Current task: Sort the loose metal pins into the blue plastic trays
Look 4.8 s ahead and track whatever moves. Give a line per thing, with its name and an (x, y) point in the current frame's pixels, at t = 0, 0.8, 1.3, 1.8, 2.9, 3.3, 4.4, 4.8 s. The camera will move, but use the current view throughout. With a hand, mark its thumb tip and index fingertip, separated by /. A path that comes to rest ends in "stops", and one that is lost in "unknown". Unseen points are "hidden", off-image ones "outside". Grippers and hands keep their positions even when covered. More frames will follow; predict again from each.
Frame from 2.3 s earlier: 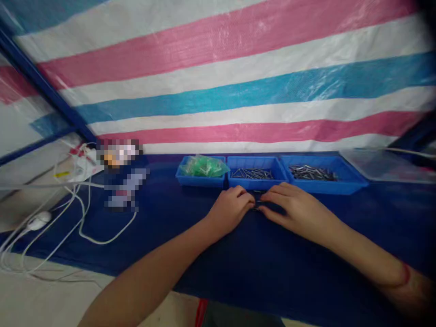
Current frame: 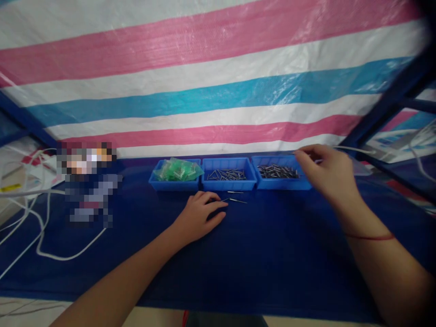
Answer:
metal pin: hidden (226, 202) (227, 203) (228, 206) (296, 154) hidden hidden hidden
left hand: (224, 215)/(228, 207) (223, 205)/(225, 204) (228, 207)/(225, 204) (227, 205)/(228, 202) (230, 213)/(234, 205) (226, 205)/(228, 202) (231, 202)/(233, 198) (233, 205)/(234, 203)
right hand: (297, 155)/(295, 158) (231, 205)/(227, 201) (232, 209)/(228, 209) (228, 213)/(225, 215) (295, 157)/(295, 159) (291, 159)/(293, 160) (234, 202)/(233, 204) (238, 202)/(236, 204)

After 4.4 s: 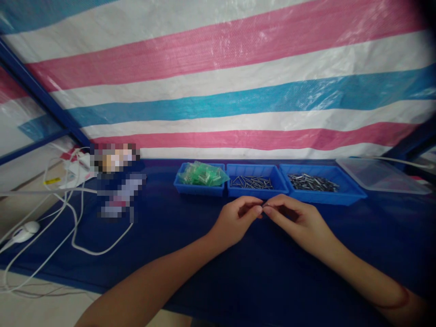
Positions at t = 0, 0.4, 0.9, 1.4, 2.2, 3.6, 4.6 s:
metal pin: (263, 207) (266, 208) (309, 166) hidden hidden hidden hidden
left hand: (264, 210)/(263, 205) (266, 214)/(264, 211) (253, 209)/(258, 205) (262, 214)/(261, 213) (268, 214)/(267, 210) (262, 220)/(267, 220) (266, 212)/(264, 209)
right hand: (266, 211)/(263, 213) (272, 212)/(269, 213) (317, 174)/(314, 178) (283, 199)/(281, 202) (268, 209)/(268, 208) (293, 189)/(292, 193) (272, 211)/(268, 211)

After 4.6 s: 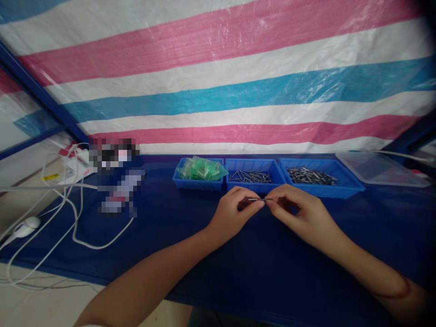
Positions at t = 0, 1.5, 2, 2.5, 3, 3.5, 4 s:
blue plastic tray: (199, 179) (199, 179) (199, 179) (198, 173) (199, 181) (202, 223) (268, 215)
bunch of small green plastic bags: (200, 168) (200, 168) (200, 168) (207, 168) (205, 176) (211, 227) (244, 203)
left hand: (263, 205)/(262, 203) (285, 266)/(248, 244) (269, 229)/(251, 227) (220, 172)/(212, 156) (211, 190)/(205, 174) (219, 264)/(214, 223) (241, 217)/(237, 188)
right hand: (269, 204)/(266, 205) (254, 214)/(264, 227) (251, 212)/(257, 215) (250, 209)/(260, 224) (250, 215)/(262, 230) (221, 262)/(230, 198) (268, 237)/(274, 177)

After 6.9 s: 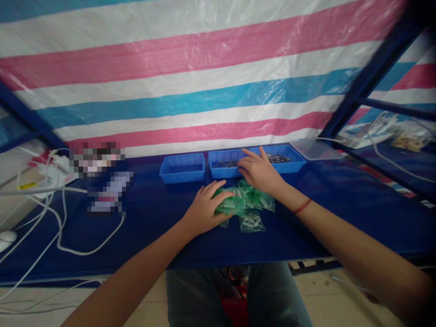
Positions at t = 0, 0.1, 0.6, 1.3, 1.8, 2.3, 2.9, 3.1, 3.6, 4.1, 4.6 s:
blue plastic tray: (230, 163) (230, 163) (266, 168) (238, 161) (255, 172) (247, 131) (224, 153) (227, 159) (229, 164) (231, 164) (212, 154)
bunch of thin metal pins: (228, 163) (232, 165) (262, 175) (250, 188) (242, 197) stops
left hand: (232, 216)/(233, 196) (232, 214)/(233, 196) (223, 192)/(219, 171) (254, 215)/(254, 196) (252, 211)/(252, 199) (254, 211)/(254, 195) (195, 174)/(195, 171) (194, 173)/(195, 171) (197, 174)/(201, 170) (199, 175)/(204, 170) (217, 188)/(218, 173)
right hand: (242, 170)/(237, 168) (243, 166)/(237, 165) (292, 173)/(269, 174) (247, 191)/(257, 204) (259, 186)/(270, 193) (268, 131)/(261, 126) (235, 161)/(233, 157) (236, 167)/(232, 164) (242, 173)/(235, 172) (242, 173)/(235, 171) (278, 148)/(283, 141)

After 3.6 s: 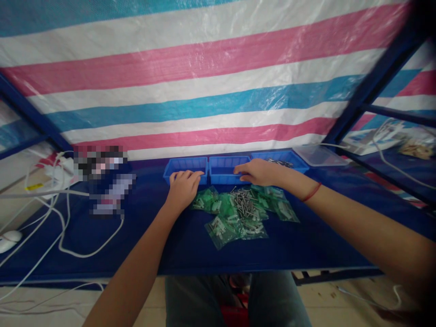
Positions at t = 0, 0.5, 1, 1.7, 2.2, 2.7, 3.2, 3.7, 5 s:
blue plastic tray: (281, 162) (281, 162) (277, 159) (303, 147) (224, 169) (219, 156) (221, 154) (226, 156) (281, 160)
bunch of thick metal pins: (281, 163) (281, 163) (272, 161) (301, 150) (227, 182) (220, 193) (228, 198) (231, 203) (222, 201)
left hand: (199, 179)/(203, 174) (201, 180)/(206, 174) (218, 193)/(219, 178) (221, 203)/(217, 168) (229, 225)/(201, 185) (238, 228)/(227, 186) (226, 207)/(223, 185) (236, 224)/(234, 198) (254, 250)/(255, 249)
right hand: (243, 178)/(237, 177) (244, 178)/(237, 176) (281, 154)/(285, 147) (333, 137)/(335, 135) (248, 154)/(244, 145) (228, 165)/(223, 150) (235, 158)/(228, 147) (240, 156)/(232, 147) (303, 146)/(303, 147)

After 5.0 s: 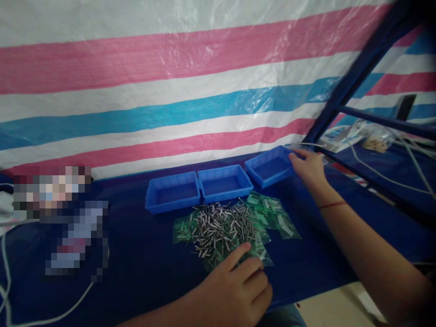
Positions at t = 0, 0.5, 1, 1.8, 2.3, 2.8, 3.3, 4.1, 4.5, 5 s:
bunch of small green plastic bags: (247, 231) (247, 231) (247, 231) (248, 255) (243, 255) stops
bunch of thick metal pins: (219, 227) (233, 225) (235, 226) (233, 222) (241, 217) (220, 233) stops
small green bag of parts: (287, 226) (287, 226) (287, 226) (290, 223) (292, 221) (219, 199) (223, 197) (207, 192) (169, 189) hidden
left hand: (267, 291)/(266, 288) (223, 226)/(231, 222) (236, 241)/(232, 213) (242, 265)/(230, 220) (254, 225)/(250, 203) (210, 202)/(211, 201) (212, 201)/(213, 199) (194, 195)/(194, 186) (164, 191)/(162, 185) (193, 197)/(195, 193)

